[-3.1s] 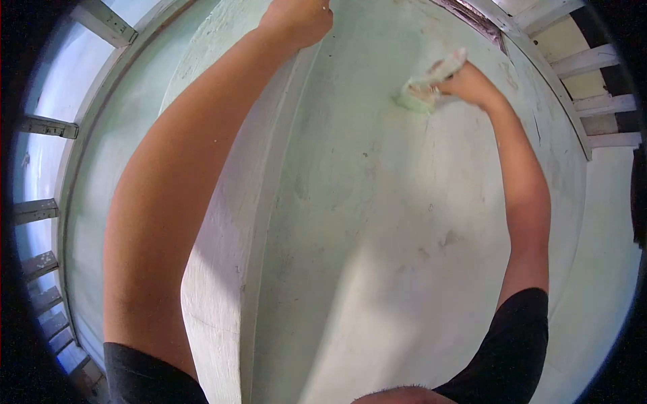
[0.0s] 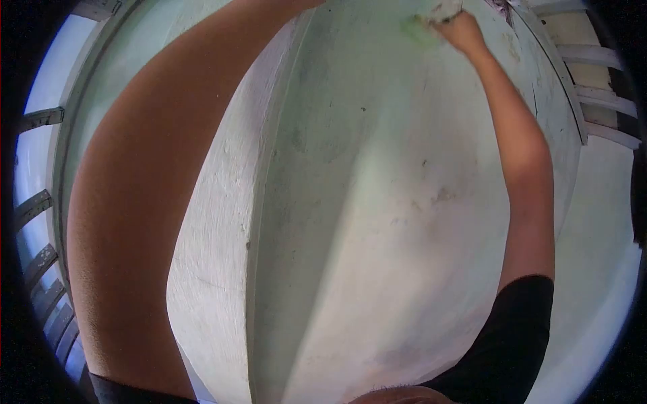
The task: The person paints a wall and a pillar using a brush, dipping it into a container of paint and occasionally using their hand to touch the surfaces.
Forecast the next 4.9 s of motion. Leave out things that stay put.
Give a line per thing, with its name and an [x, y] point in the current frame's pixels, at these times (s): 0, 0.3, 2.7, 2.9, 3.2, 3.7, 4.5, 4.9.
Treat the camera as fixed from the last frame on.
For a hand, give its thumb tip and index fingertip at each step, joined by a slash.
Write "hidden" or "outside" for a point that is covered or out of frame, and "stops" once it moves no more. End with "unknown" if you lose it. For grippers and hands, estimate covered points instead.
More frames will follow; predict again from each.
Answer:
paintbrush with white handle: hidden outside hidden hidden hidden [404, 169] [401, 197] [399, 211]

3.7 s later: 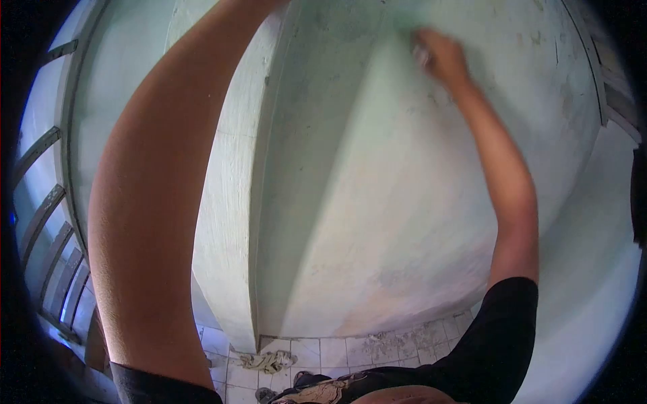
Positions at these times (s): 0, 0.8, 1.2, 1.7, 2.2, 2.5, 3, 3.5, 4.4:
paintbrush with white handle: [419, 48] [415, 69] [413, 80] outside [427, 27] outside outside outside outside
right hand: [416, 75]/[407, 56] outside [413, 82]/[406, 71] outside [427, 28]/[422, 20] outside outside outside outside

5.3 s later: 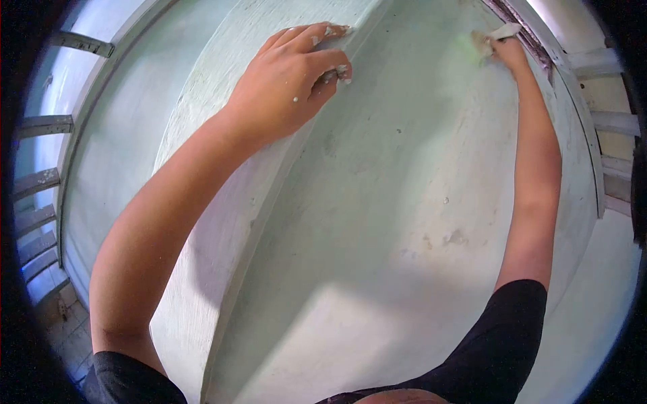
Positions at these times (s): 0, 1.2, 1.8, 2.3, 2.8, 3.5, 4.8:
paintbrush with white handle: [491, 39] [338, 336] outside [316, 378] [342, 316] [380, 291] [362, 306]
left hand: [325, 78]/[341, 69] [269, 163]/[279, 140] outside [218, 315]/[231, 306] [226, 282]/[235, 258] [226, 283]/[233, 261] [221, 287]/[229, 269]
right hand: [486, 39]/[489, 35] [341, 345]/[340, 337] outside [331, 378]/[325, 374] [344, 318]/[347, 321] [372, 281]/[375, 286] [365, 294]/[368, 296]

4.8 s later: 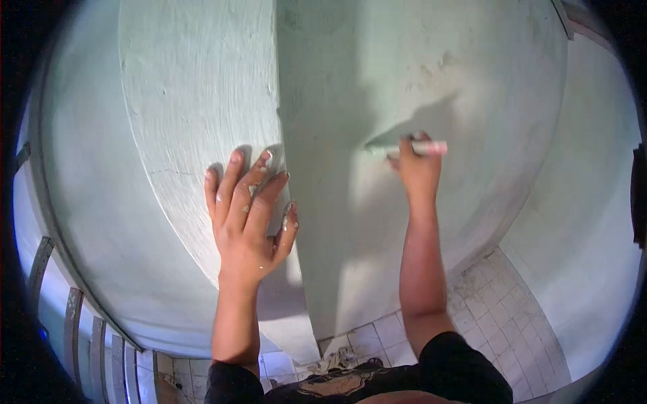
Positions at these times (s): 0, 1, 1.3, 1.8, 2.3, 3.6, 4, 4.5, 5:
paintbrush with white handle: [404, 149] [400, 38] outside [438, 63] hidden hidden [405, 201] [396, 256] [405, 123]
left hand: [283, 206]/[280, 179] [278, 206]/[272, 182] [277, 210]/[273, 185] [288, 223]/[273, 198] [279, 55]/[286, 3] outside [342, 230]/[350, 206] [352, 309]/[353, 295] [309, 255]/[296, 240]
right hand: [402, 136]/[405, 138] [399, 23]/[406, 30] outside [439, 62]/[447, 48] unknown

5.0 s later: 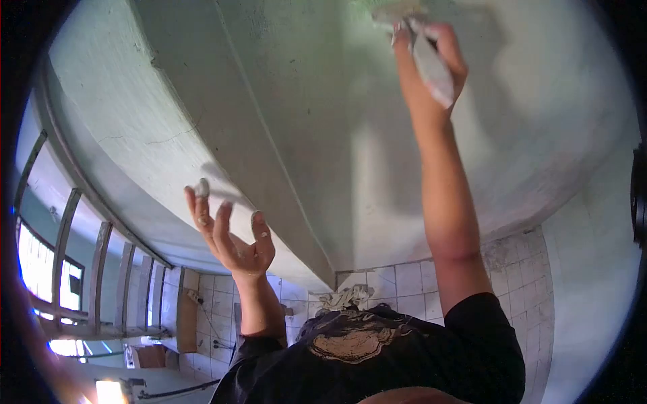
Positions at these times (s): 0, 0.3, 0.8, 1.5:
paintbrush with white handle: [414, 40] [413, 129] [411, 243] [402, 309]
left hand: [252, 210]/[224, 196] [248, 223]/[224, 203] [245, 230]/[235, 209] [335, 313]/[343, 302]
right hand: [404, 40]/[419, 35] [406, 121]/[415, 120] outside [406, 307]/[406, 308]

